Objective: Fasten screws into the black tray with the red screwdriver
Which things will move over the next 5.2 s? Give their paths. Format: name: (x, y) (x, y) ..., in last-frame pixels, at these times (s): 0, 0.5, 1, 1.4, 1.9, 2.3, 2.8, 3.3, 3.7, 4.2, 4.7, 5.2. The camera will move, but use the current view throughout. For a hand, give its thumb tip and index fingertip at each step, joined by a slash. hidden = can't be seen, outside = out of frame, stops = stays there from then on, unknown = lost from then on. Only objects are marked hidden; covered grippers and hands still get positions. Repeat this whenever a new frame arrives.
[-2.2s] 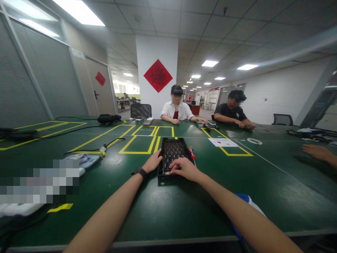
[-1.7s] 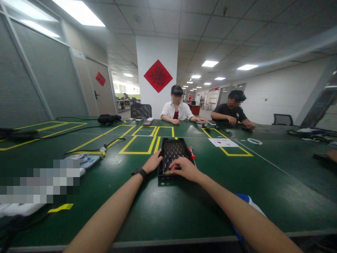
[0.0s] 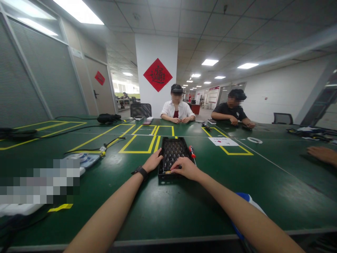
right hand: (172, 172)/(171, 170) (172, 172)/(171, 170) (172, 172)/(171, 170) (172, 172)/(171, 170) (172, 172)/(171, 170) (172, 172)/(171, 169) (172, 173)/(171, 170) (171, 161)/(171, 160) (169, 160)/(169, 161) (167, 170)/(166, 169) (167, 171)/(166, 170) (179, 149)/(181, 152)

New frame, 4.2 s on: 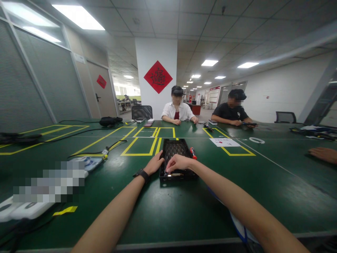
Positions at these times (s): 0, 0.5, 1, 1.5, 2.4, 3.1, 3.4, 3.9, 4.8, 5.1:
red and black screwdriver: (193, 155) (193, 155) (193, 155) (193, 155) (188, 147) stops
left hand: (163, 159)/(163, 151) (163, 159)/(163, 151) (163, 158)/(163, 151) (163, 161)/(163, 153) (171, 159)/(174, 159) (175, 163)/(175, 167) (177, 169)/(175, 167) (172, 158)/(174, 163) (177, 168)/(175, 164) (176, 165)/(176, 167)
right hand: (168, 172)/(167, 171) (168, 174)/(167, 173) (180, 151)/(182, 154) (193, 157)/(198, 160) (181, 151)/(178, 157) (179, 155)/(177, 152) (177, 157)/(176, 155) (186, 150)/(182, 149) stops

